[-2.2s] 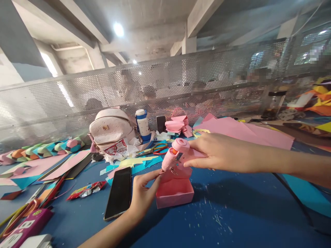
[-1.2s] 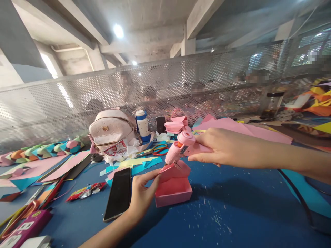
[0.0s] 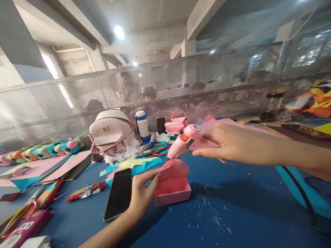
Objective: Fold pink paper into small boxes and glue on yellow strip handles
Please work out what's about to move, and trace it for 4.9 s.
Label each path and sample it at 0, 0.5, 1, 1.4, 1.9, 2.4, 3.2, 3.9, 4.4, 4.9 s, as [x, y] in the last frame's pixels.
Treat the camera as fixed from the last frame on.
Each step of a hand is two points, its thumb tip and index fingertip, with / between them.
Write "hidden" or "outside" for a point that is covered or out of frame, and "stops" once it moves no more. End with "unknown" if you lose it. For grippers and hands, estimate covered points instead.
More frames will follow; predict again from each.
pink hot glue gun: [187, 140] [186, 143] [183, 146] [182, 147] [186, 143] [188, 139] [188, 139] [191, 131] [206, 146] [208, 152]
right hand: [192, 151]/[201, 152] [191, 155]/[192, 154] [188, 159]/[196, 159] [187, 158]/[187, 156] [190, 155]/[195, 153] [192, 149]/[199, 152] [190, 150]/[199, 151] [194, 141]/[209, 150] [207, 147]/[206, 155] [209, 156]/[210, 161]

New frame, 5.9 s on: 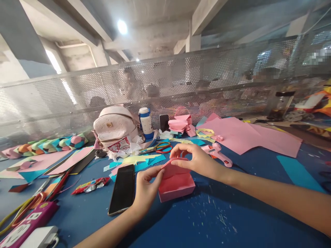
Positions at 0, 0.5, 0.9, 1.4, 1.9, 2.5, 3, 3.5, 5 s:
left hand: [165, 169]/[171, 167] [165, 171]/[171, 167] [165, 171]/[171, 167] [166, 172]/[171, 169] [167, 172]/[172, 171] [167, 172]/[172, 170] [166, 172]/[171, 168] [166, 172]/[171, 167] [161, 166]/[164, 163]
right hand: [171, 161]/[172, 159] [171, 161]/[172, 162] [170, 166]/[171, 166] [170, 168]/[171, 168] [169, 168]/[171, 169] [169, 167]/[172, 168] [169, 165]/[172, 167] [169, 165]/[172, 167] [169, 169]/[173, 140]

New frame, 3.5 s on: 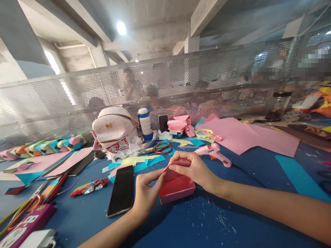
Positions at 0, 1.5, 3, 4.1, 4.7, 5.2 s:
pink paper box with lid: [176, 185] [172, 177] [171, 168] [172, 176] [171, 177] [169, 176]
left hand: [165, 172]/[170, 168] [161, 167]/[164, 164] [190, 178]/[194, 180] [171, 154]/[173, 158] [183, 151]/[183, 153] [181, 147]/[181, 152]
right hand: [168, 166]/[171, 167] [168, 169]/[172, 141] [171, 183]/[175, 149] [178, 164]/[176, 158] [179, 163]/[178, 165] [181, 152]/[180, 147]

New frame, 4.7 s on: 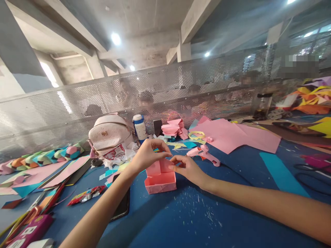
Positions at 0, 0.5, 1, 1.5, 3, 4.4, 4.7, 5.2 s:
left hand: [171, 153]/[170, 155] [169, 150]/[169, 154] [168, 149]/[170, 155] [164, 143]/[166, 151] [162, 159]/[163, 160] stops
right hand: [169, 165]/[169, 167] [169, 155]/[168, 150] [167, 150]/[169, 150] [170, 149]/[171, 151] [164, 151]/[171, 156] [163, 157]/[164, 157] [166, 155]/[167, 155] [167, 156]/[166, 157]

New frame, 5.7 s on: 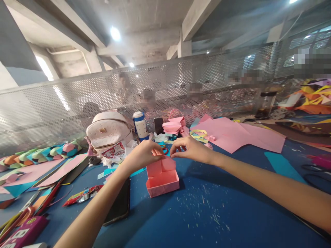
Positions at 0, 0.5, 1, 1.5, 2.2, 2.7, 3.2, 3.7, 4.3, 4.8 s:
right hand: [171, 156]/[171, 156] [168, 149]/[174, 148] [171, 155]/[170, 155] [170, 155]/[170, 156] [174, 153]/[173, 154] [170, 152]/[172, 155] [170, 156]/[174, 154] [171, 157]/[172, 156] stops

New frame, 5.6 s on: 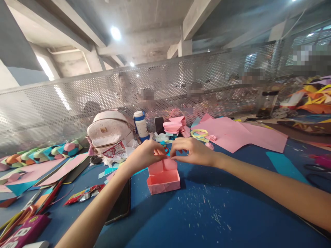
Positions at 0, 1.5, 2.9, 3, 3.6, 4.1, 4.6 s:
left hand: [167, 156]/[167, 159] [169, 157]/[167, 160] [169, 157]/[170, 160] [170, 158]/[170, 160] [172, 161]/[173, 163] [170, 157]/[171, 159] [171, 157]/[172, 160]

